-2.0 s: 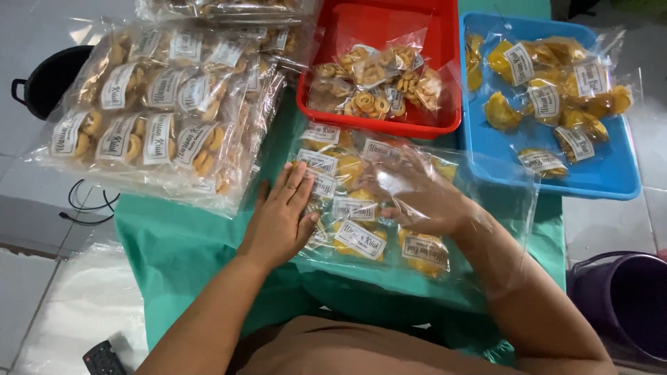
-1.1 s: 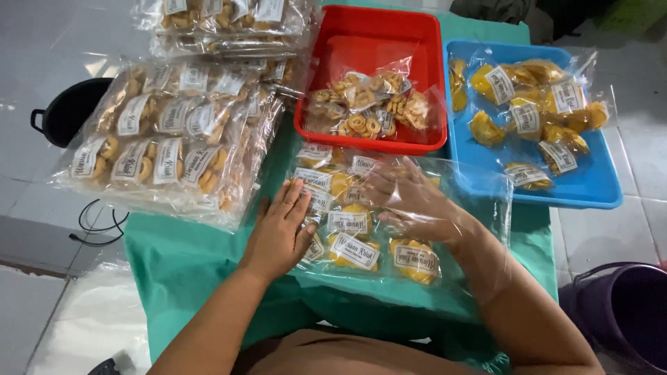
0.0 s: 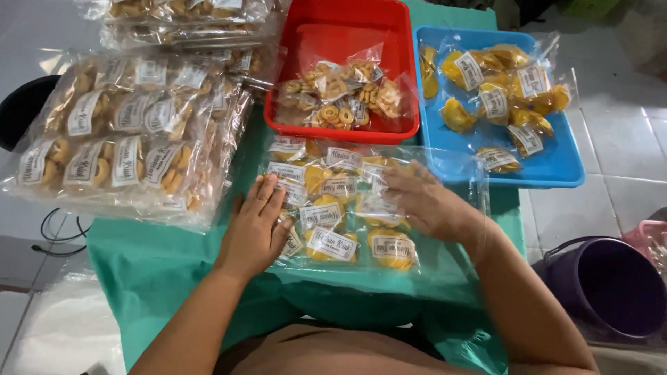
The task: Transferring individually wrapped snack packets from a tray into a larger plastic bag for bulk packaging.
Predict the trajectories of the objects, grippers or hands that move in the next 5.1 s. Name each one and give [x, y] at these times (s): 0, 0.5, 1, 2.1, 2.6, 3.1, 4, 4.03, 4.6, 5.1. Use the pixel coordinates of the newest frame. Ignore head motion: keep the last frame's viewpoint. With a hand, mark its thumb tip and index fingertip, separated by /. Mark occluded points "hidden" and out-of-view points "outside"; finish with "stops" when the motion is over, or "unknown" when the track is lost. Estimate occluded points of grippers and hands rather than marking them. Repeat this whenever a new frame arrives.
large clear bag of yellow snack packets: [354, 206] [355, 207] [352, 214] [348, 203] [349, 204] [340, 205] [336, 206] stops
left hand: [291, 222]/[284, 189] [290, 221]/[284, 189] [283, 228]/[279, 195] [318, 189]/[306, 149] [350, 193]/[344, 160] [365, 244]/[357, 196] [382, 264]/[377, 213] stops
right hand: [396, 214]/[386, 202] [402, 202]/[380, 184] [386, 213]/[365, 187] [391, 204]/[382, 175] [387, 205]/[374, 171] [392, 204]/[384, 196] [392, 212]/[373, 195] [396, 211]/[377, 196] [399, 207]/[379, 187] [399, 210]/[382, 204]

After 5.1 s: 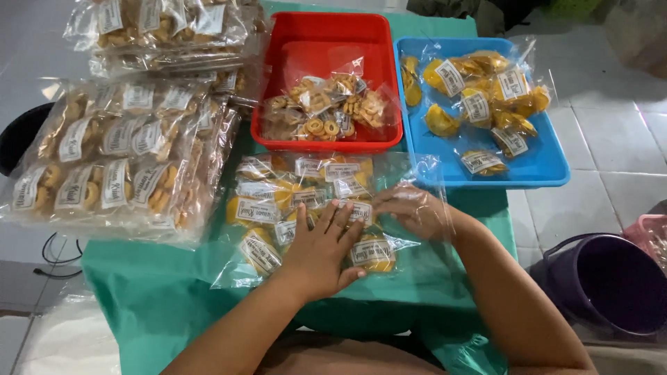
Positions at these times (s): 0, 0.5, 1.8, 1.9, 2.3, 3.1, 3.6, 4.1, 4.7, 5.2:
large clear bag of yellow snack packets: [323, 214] [322, 215] [321, 211] [320, 211] [323, 218] [322, 254] [320, 253] [317, 249] stops
left hand: [368, 268]/[361, 222] [369, 268]/[362, 222] [380, 295]/[383, 239] [377, 290]/[382, 238] [384, 343]/[365, 334] [317, 310]/[312, 311] [324, 317]/[322, 308] [324, 318]/[321, 305] [322, 315]/[319, 304] [325, 337]/[321, 300]
right hand: [387, 216]/[370, 210] [406, 218]/[388, 218] [378, 209]/[364, 186] [384, 209]/[369, 187] [391, 218]/[378, 199] [371, 315]/[353, 292] [370, 332]/[349, 328] [376, 279]/[369, 267] [466, 236]/[453, 234] [410, 235]/[398, 238]

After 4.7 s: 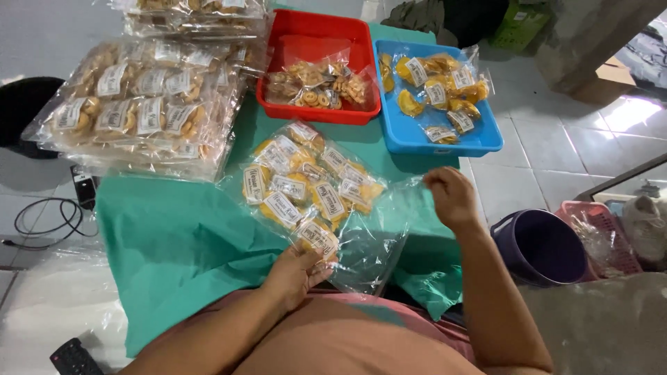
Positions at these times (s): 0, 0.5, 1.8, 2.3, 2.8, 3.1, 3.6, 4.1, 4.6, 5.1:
large clear bag of yellow snack packets: [316, 193] [316, 193] [325, 195] [325, 194] [327, 195] [329, 195] [328, 195] [327, 180] [325, 185] [327, 189]
left hand: [321, 250]/[317, 244] [325, 263]/[319, 240] [290, 249]/[282, 235] [289, 247]/[283, 236] [285, 248]/[280, 245] [278, 248]/[276, 250] [275, 255]/[276, 247] [261, 210]/[262, 218] [259, 225]/[264, 228] [257, 239]/[263, 229]
right hand: [435, 182]/[425, 183] [392, 186]/[382, 191] [366, 238]/[388, 212] [362, 231]/[384, 199] [392, 235]/[396, 218] [394, 234]/[399, 222] [396, 243]/[394, 235] [402, 214]/[400, 203] [392, 245]/[391, 239] [404, 252]/[403, 242]

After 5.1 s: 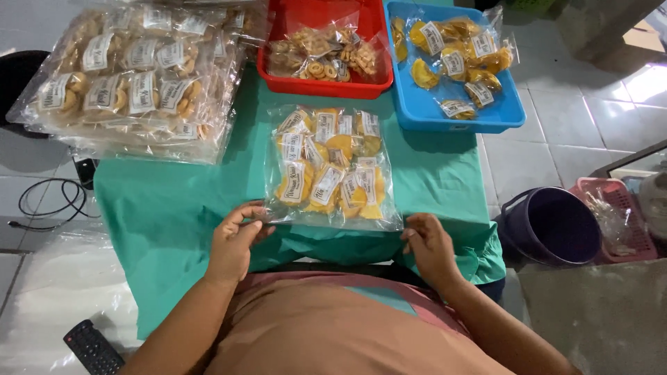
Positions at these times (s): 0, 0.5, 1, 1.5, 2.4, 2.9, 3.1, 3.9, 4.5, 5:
large clear bag of yellow snack packets: [330, 167] [333, 165] [334, 166] [335, 175] [337, 171] [339, 167] [339, 173] [120, 42] [126, 43] [126, 43]
left hand: [259, 218]/[265, 208] [273, 191]/[269, 202] [276, 195]/[268, 206] [274, 191]/[264, 194] [285, 168]/[275, 163] [284, 168]/[278, 153] [279, 158]/[276, 143] [16, 35]/[20, 15] [77, 270]/[45, 256] unknown
right hand: [411, 231]/[409, 220] [402, 200]/[399, 204] [397, 203]/[402, 177] [408, 194]/[413, 174] [389, 175]/[391, 168] [392, 177]/[393, 170] [393, 175]/[395, 164] [205, 41]/[202, 34] [343, 164]/[341, 152] [349, 158]/[349, 151]

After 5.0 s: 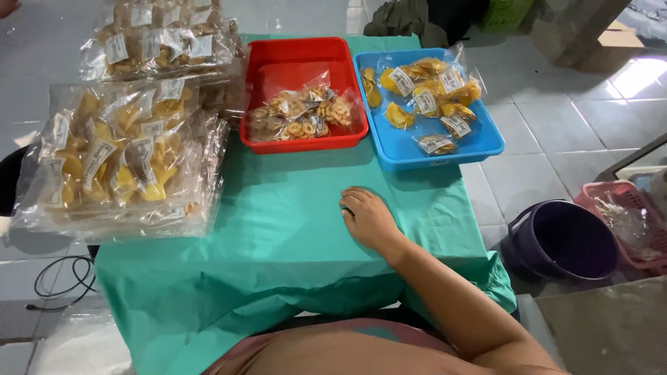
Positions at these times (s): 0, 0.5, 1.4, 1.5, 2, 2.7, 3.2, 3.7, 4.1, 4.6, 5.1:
large empty clear plastic bag: hidden hidden [344, 204] [348, 212] [348, 210] [348, 221] [345, 222] [343, 242] [341, 241] [347, 235] [350, 233]
right hand: [342, 210]/[341, 203] [339, 219]/[334, 211] [435, 197]/[438, 179] [432, 201]/[432, 184] [446, 192]/[444, 194] [320, 239]/[315, 211] [349, 219]/[340, 204] [313, 184]/[309, 183] [322, 170]/[317, 176] [319, 178]/[318, 177] [323, 234]/[313, 205]

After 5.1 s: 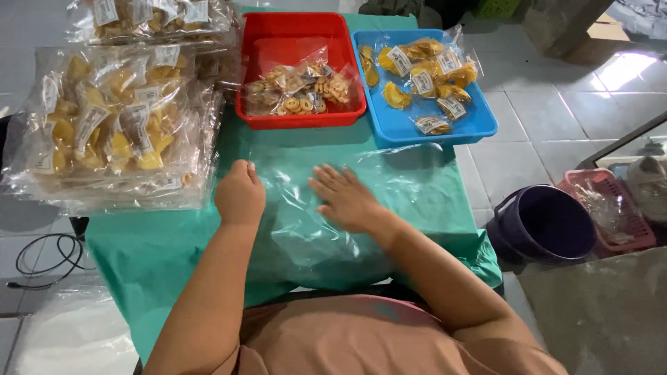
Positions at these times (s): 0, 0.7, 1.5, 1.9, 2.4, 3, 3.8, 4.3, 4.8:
large empty clear plastic bag: [344, 208] [337, 202] [347, 186] [337, 186] [339, 190] [344, 199] [348, 205] [333, 194] [327, 193]
left hand: [250, 167]/[250, 176] [245, 161]/[242, 158] [263, 188]/[260, 169] [281, 213]/[278, 183] [287, 204]/[277, 181] [290, 198]/[274, 171] [289, 196]/[275, 167] [297, 207]/[286, 181] [293, 206]/[282, 183]
right hand: [317, 209]/[307, 180] [394, 182]/[401, 161] [282, 125]/[279, 121] [268, 223]/[263, 188] [396, 202]/[402, 178] [288, 197]/[286, 170] [434, 175]/[443, 163] [401, 175]/[402, 163] [400, 143]/[404, 123]

